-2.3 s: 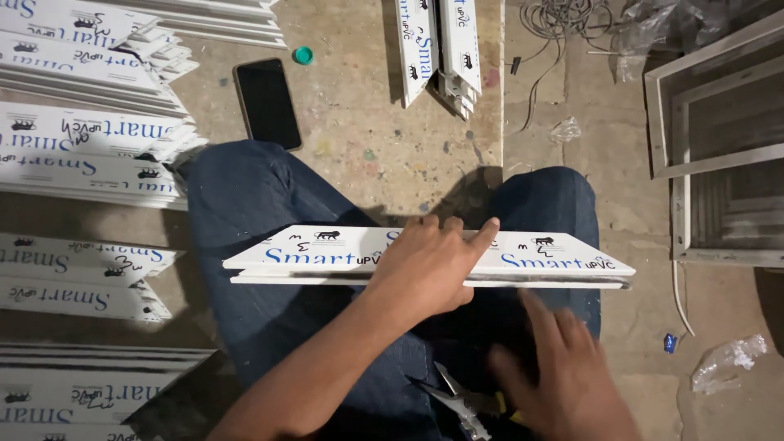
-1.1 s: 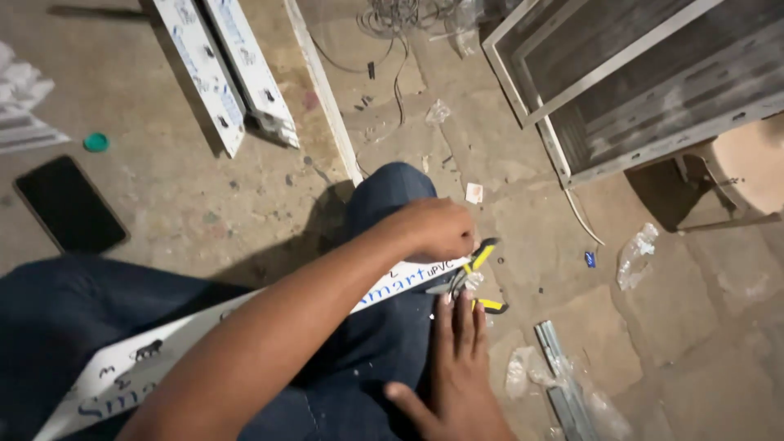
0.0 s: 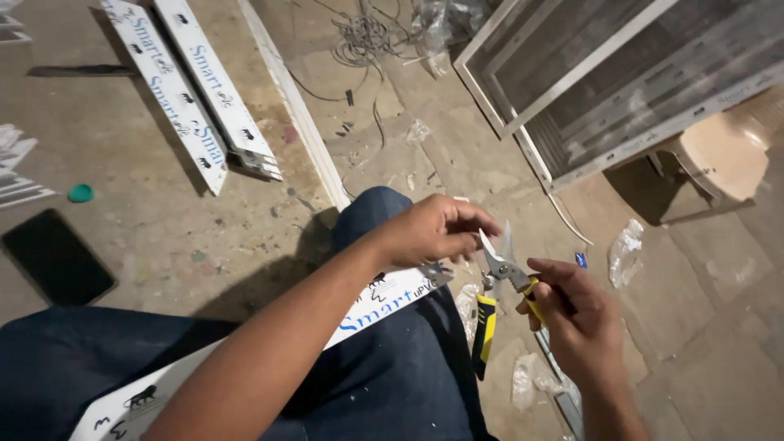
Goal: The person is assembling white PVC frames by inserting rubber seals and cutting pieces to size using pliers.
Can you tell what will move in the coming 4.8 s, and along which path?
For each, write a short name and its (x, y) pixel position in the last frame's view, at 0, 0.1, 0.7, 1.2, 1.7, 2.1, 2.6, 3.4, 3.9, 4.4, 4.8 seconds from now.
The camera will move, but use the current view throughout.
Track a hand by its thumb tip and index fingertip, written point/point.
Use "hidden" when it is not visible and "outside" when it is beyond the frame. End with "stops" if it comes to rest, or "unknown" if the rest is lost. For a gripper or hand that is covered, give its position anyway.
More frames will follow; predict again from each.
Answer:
yellow and black pliers: (508, 274) (505, 273) (493, 308) (490, 338) (487, 326) (486, 327) (494, 342) (498, 329) (449, 411) (209, 427) outside
grey seal strip: hidden hidden hidden hidden hidden hidden hidden hidden (443, 325) (361, 352) (380, 367)
left hand: (478, 240)/(491, 231) (479, 252)/(504, 235) (501, 246)/(500, 243) (470, 274)/(463, 270) (473, 271)/(477, 258) (473, 268)/(479, 255) (473, 265)/(481, 252) (493, 237)/(500, 233) (427, 399)/(428, 387) (167, 438)/(247, 414) outside
right hand: (541, 288)/(535, 266) (534, 288)/(528, 269) (487, 356)/(496, 290) (526, 361)/(490, 357) (517, 350)/(476, 345) (509, 352)/(486, 356) (522, 369)/(510, 358) (518, 365)/(496, 348) (471, 390)/(455, 375) (466, 268)/(465, 265) (493, 254)/(490, 256)

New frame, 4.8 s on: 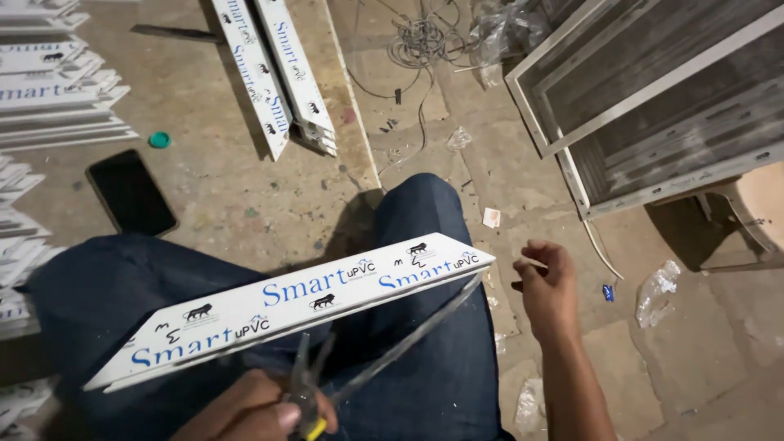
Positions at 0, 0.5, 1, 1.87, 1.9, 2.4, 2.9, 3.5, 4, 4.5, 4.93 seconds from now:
white mitred PVC profile: (300, 304) (317, 308) (316, 313) (307, 309) (306, 310) (303, 318) (307, 313) (322, 298) (317, 278) (232, 332) (260, 385)
yellow and black pliers: (304, 407) (320, 428) (312, 424) (313, 409) (313, 408) (323, 397) (347, 392) (333, 275) (324, 246) (271, 379) outside
grey seal strip: (410, 337) (417, 346) (377, 374) (368, 364) (368, 365) (409, 337) (471, 322) (485, 281) (514, 279) (494, 300) (425, 305)
left hand: (277, 403)/(305, 398) (314, 436)/(335, 432) (298, 427)/(333, 397) (295, 408)/(330, 331) (295, 408)/(331, 334) (312, 403)/(346, 393) (330, 364)/(372, 402) (352, 307)/(316, 254) (348, 281)/(324, 247) (265, 325)/(254, 315) (269, 419)/(272, 386)
right hand: (521, 254)/(517, 255) (479, 301)/(490, 281) (432, 324)/(431, 306) (401, 340)/(398, 307) (400, 339)/(397, 306) (398, 379)/(393, 338) (430, 386)/(415, 364) (489, 310)/(471, 313) (512, 305)/(490, 297) (528, 314)/(511, 309) (444, 323)/(447, 313)

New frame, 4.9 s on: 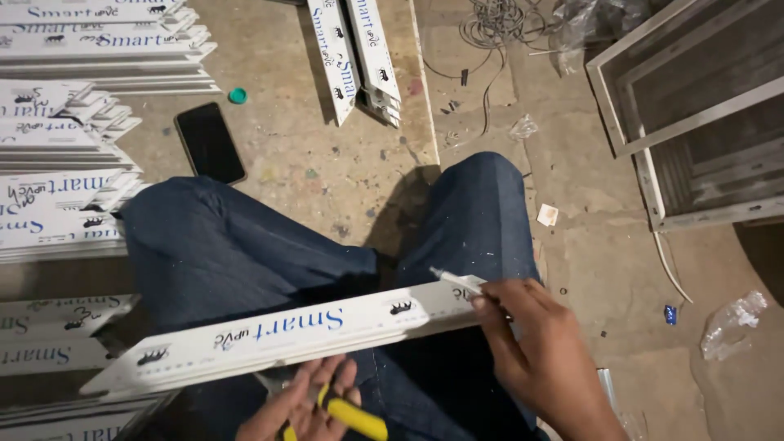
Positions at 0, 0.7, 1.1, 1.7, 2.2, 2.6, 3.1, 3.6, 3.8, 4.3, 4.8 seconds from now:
white mitred PVC profile: (294, 333) (353, 332) (353, 332) (353, 332) (311, 333) (328, 310) (346, 311) (344, 313) (343, 313) (339, 310) (332, 302)
yellow and black pliers: (312, 402) (517, 321) (537, 321) (526, 321) (389, 288) (415, 275) (429, 279) (428, 280) (427, 279) (428, 277) (428, 265)
grey seal strip: (463, 283) (575, 242) (589, 279) (598, 261) (550, 262) (561, 277) (544, 274) (544, 271) (544, 269) (543, 290) (540, 279)
left hand: (296, 369)/(302, 341) (547, 334)/(553, 299) (561, 347)/(574, 326) (554, 332)/(563, 314) (420, 344)/(419, 294) (444, 313)/(440, 260) (451, 320)/(447, 262) (448, 321)/(441, 267) (449, 321)/(442, 264) (450, 316)/(445, 260) (450, 306)/(446, 259)
right hand: (481, 304)/(485, 295) (578, 263)/(570, 250) (626, 243)/(605, 242) (588, 275)/(549, 272) (571, 277)/(561, 256) (580, 284)/(567, 273) (559, 296)/(553, 295) (558, 297)/(553, 295) (561, 296)/(555, 294) (563, 298)/(542, 291) (544, 321)/(538, 276)

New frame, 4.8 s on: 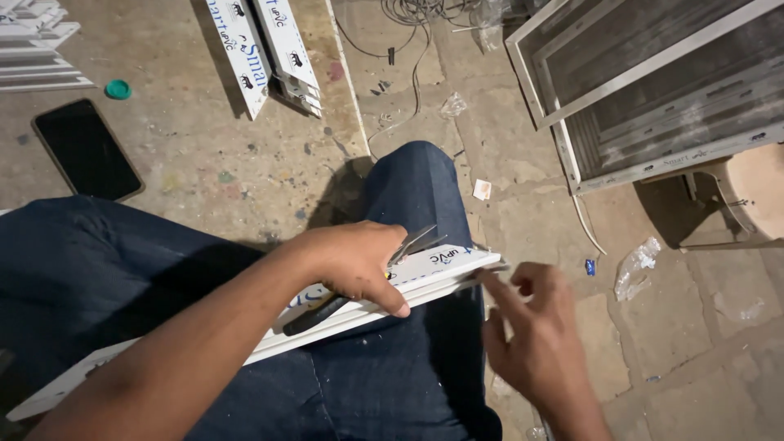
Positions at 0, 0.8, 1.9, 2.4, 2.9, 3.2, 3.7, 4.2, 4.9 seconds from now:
white mitred PVC profile: (270, 328) (267, 311) (296, 292) (299, 294) (248, 313) (248, 313) (310, 304) stops
yellow and black pliers: (374, 272) (361, 261) (373, 246) (380, 240) (519, 265) (550, 301) (510, 328) (502, 320) (504, 325)
grey seal strip: (488, 274) (471, 262) hidden hidden hidden hidden hidden hidden hidden
left hand: (400, 315)/(392, 262) (396, 305)/(381, 245) (415, 259)/(387, 240) (423, 264)/(394, 241) (606, 257)/(520, 272) (577, 214)/(510, 243) (481, 260)/(470, 253) (484, 260)/(486, 245) (481, 255)/(485, 243)
right hand: (495, 316)/(485, 273) (459, 316)/(453, 265) (326, 384)/(323, 318) (312, 401)/(304, 352) (503, 361)/(509, 305) (563, 374)/(525, 321) (544, 368)/(504, 362) (529, 357)/(500, 361) (534, 361)/(500, 367)

